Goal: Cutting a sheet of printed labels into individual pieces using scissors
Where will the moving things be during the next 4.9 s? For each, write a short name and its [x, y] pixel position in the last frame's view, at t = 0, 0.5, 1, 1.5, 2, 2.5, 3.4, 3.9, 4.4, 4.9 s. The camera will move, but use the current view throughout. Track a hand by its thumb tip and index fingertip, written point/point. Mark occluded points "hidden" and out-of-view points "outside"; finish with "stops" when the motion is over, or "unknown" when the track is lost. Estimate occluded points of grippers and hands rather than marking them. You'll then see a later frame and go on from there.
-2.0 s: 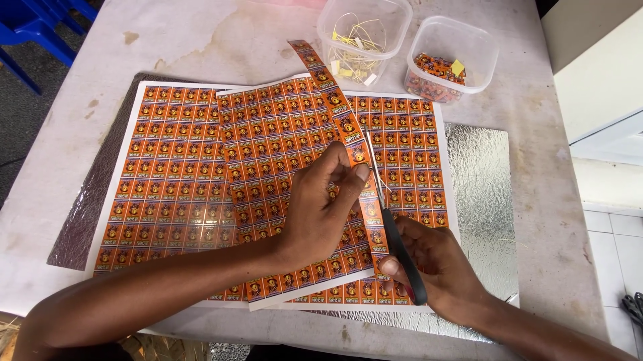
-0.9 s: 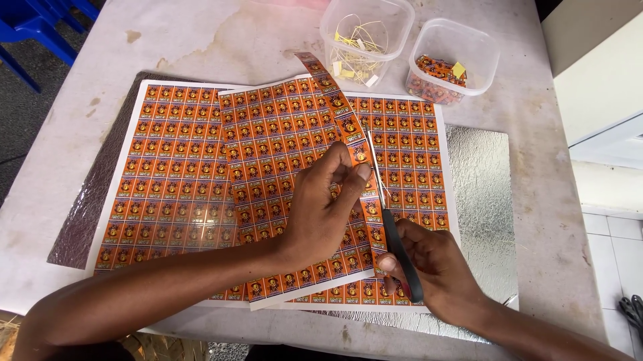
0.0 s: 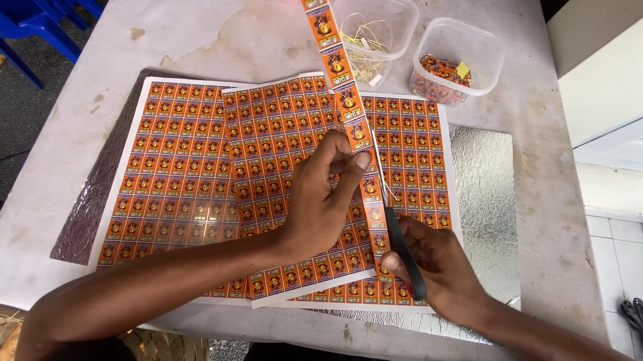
narrow strip of orange labels: [362, 142] [362, 147] [362, 148] [362, 149] [361, 149] [369, 163] [361, 154] stops
left hand: [364, 158]/[351, 174] [368, 159]/[351, 177] [367, 160]/[350, 179] [366, 161]/[349, 181] [366, 160]/[349, 178] [373, 174]/[358, 192] [362, 162]/[345, 181] [369, 165]/[350, 187] stops

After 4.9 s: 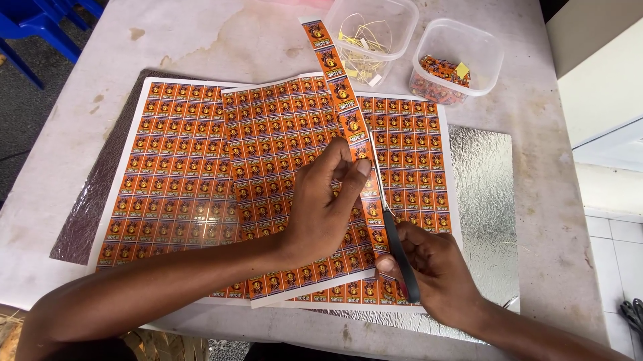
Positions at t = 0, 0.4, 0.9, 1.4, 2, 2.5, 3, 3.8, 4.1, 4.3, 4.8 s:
narrow strip of orange labels: [363, 156] [364, 163] [364, 166] [369, 173] [368, 174] [374, 186] [373, 185] [367, 183] [370, 189] stops

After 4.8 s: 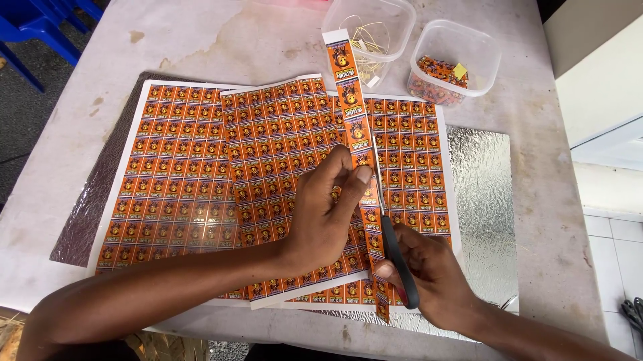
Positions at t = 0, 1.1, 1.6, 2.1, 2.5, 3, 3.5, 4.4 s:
narrow strip of orange labels: [369, 191] [368, 192] [364, 194] [368, 197] [367, 199] [367, 199] [373, 204] [372, 206]
left hand: [366, 172]/[350, 195] [364, 172]/[347, 195] [359, 161]/[341, 185] [364, 170]/[349, 193] [363, 172]/[349, 195] [364, 172]/[347, 196] [367, 177]/[350, 201] [368, 175]/[349, 198]
right hand: [375, 264]/[398, 270] [372, 263]/[393, 268] [372, 266]/[386, 263] [376, 266]/[392, 271] [378, 270]/[383, 271] [374, 267]/[391, 271] [380, 266]/[398, 269] [373, 262]/[392, 266]

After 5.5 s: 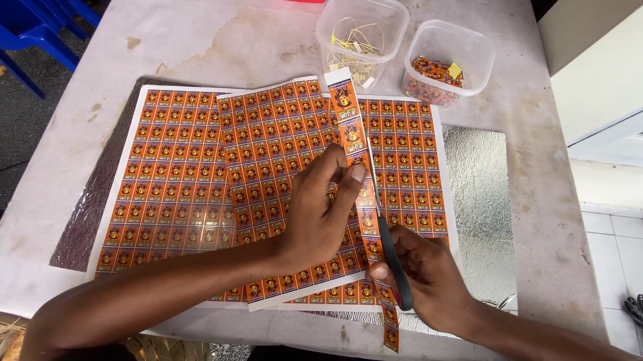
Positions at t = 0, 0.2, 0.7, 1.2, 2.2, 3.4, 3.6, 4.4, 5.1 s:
narrow strip of orange labels: [366, 211] [366, 211] [370, 217] [370, 219] [369, 223] [374, 229] [373, 229] stops

